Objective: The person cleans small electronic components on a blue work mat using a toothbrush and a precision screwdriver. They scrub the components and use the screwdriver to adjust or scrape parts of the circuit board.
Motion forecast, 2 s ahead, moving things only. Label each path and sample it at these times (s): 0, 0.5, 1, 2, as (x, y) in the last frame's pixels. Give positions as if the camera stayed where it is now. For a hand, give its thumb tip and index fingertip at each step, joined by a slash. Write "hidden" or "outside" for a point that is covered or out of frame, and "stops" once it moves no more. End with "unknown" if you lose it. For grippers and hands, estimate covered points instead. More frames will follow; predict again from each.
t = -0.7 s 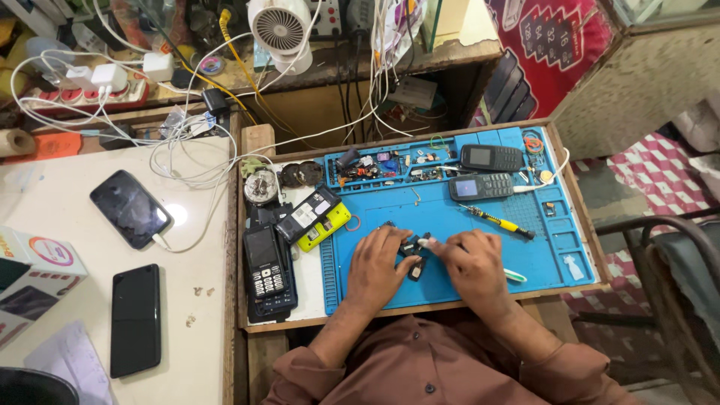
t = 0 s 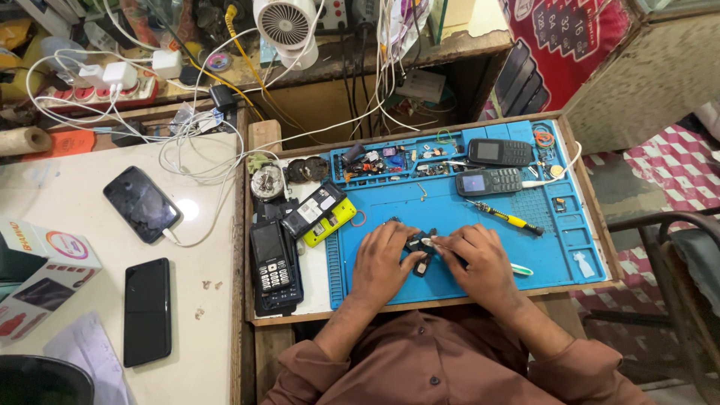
right hand: (440, 250)/(435, 239) (449, 250)/(436, 240) (455, 251)/(430, 242) (448, 252)/(434, 244)

